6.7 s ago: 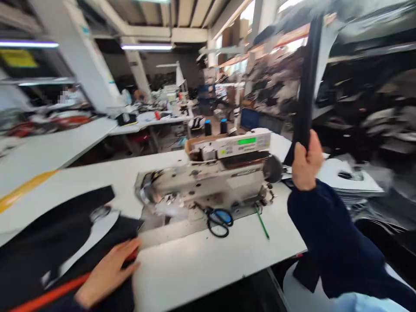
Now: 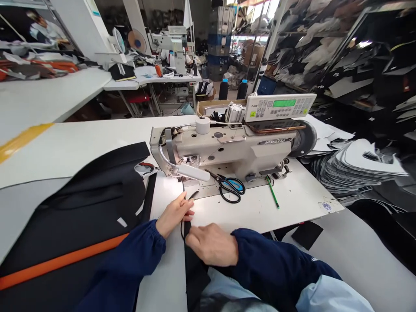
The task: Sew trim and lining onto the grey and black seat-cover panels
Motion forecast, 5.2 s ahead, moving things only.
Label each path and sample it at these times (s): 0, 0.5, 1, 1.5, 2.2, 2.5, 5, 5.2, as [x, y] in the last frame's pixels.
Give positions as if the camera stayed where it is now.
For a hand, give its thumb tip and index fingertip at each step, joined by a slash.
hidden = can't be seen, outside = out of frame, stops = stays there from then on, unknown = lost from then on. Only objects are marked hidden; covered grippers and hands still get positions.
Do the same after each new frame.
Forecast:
grey and black seat cover with orange stripe: [62, 260] [62, 260] [62, 260] [51, 265] [54, 263] [57, 258] [48, 228] [48, 225]
left hand: [192, 199]/[191, 195] [184, 215]/[186, 225] [181, 215]/[180, 221] [176, 187]/[177, 190] [174, 179]/[174, 178] [160, 205]/[174, 191] [175, 204]/[180, 200] [173, 215]/[180, 212]
right hand: [194, 241]/[191, 243] [193, 211]/[194, 216] [191, 211]/[193, 217] [180, 226]/[172, 225] [180, 224]/[176, 225] [194, 239]/[183, 226] unknown

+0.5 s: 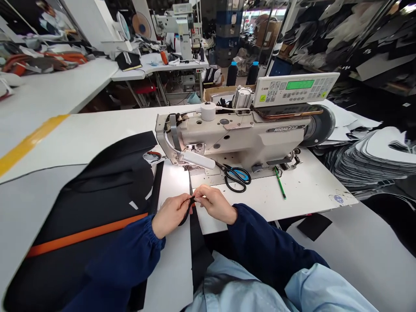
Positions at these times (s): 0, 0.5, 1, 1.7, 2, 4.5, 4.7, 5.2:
grey and black seat cover with orange stripe: [81, 238] [81, 238] [75, 236] [77, 234] [79, 231] [69, 205] [69, 203] [82, 191]
left hand: [189, 200]/[191, 209] [186, 200]/[186, 205] [181, 175]/[183, 178] [180, 167]/[180, 166] [167, 191]/[180, 178] [181, 190]/[186, 186] [179, 200]/[186, 198] [183, 213]/[190, 202]
right hand: [198, 197]/[198, 202] [196, 197]/[197, 202] [186, 211]/[178, 209] [185, 209]/[182, 210] [199, 223]/[189, 210] unknown

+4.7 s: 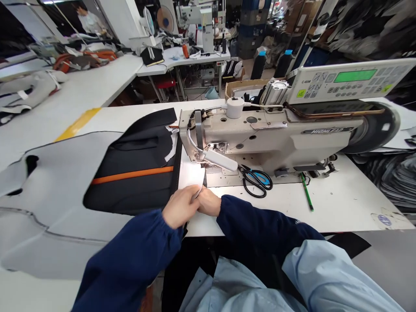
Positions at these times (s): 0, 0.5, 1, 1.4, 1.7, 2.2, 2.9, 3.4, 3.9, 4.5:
blue thread snips: [259, 178] [259, 178] [259, 178] [259, 178] [259, 178] [259, 178] hidden hidden hidden [269, 174]
grey and black seat cover with orange stripe: [101, 189] [111, 179] [113, 166] [117, 158] [121, 152] [119, 148] [117, 150] [112, 154] [117, 156] [117, 156]
left hand: [196, 196]/[202, 195] [199, 210]/[206, 200] [197, 195]/[205, 191] [196, 184]/[204, 185] [197, 178]/[204, 179] [198, 179]/[205, 173] [198, 182]/[206, 180] [200, 183]/[208, 182] [231, 181]/[230, 176] [230, 166]/[230, 168]
right hand: [189, 196]/[193, 193] [194, 235]/[196, 215] [191, 214]/[193, 201] [193, 201]/[193, 195] [194, 193]/[194, 189] [220, 170]/[218, 169] [233, 147]/[232, 144] [244, 161]/[239, 161] [251, 182]/[247, 174] [257, 184]/[253, 178]

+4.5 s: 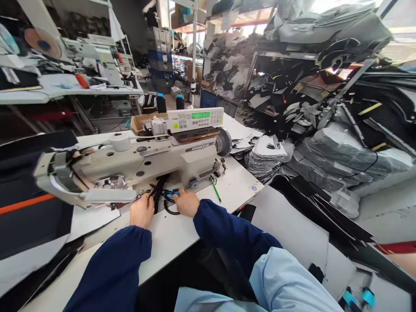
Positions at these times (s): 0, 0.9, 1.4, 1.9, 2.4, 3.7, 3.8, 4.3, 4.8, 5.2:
large black scissors: [169, 200] [232, 171] stops
black elastic strip: hidden [152, 206] [150, 218] [158, 222] [179, 212] [117, 290] [118, 279] [124, 258] [122, 248] [88, 243]
left hand: [149, 198]/[152, 199] [145, 201]/[148, 202] [139, 218]/[137, 231] [145, 237]/[146, 236] [161, 236]/[162, 220] [113, 245]/[122, 237] [113, 250]/[125, 244] [116, 258]/[125, 264] [124, 248]/[124, 251] [84, 243]/[88, 247]
right hand: [179, 204]/[176, 200] [207, 199]/[205, 197] [160, 212]/[157, 212] [173, 202]/[168, 198] [195, 199]/[194, 198] [144, 271]/[135, 274] [142, 258]/[139, 266] [135, 240]/[140, 243] [130, 240]/[135, 240] [215, 205]/[212, 200]

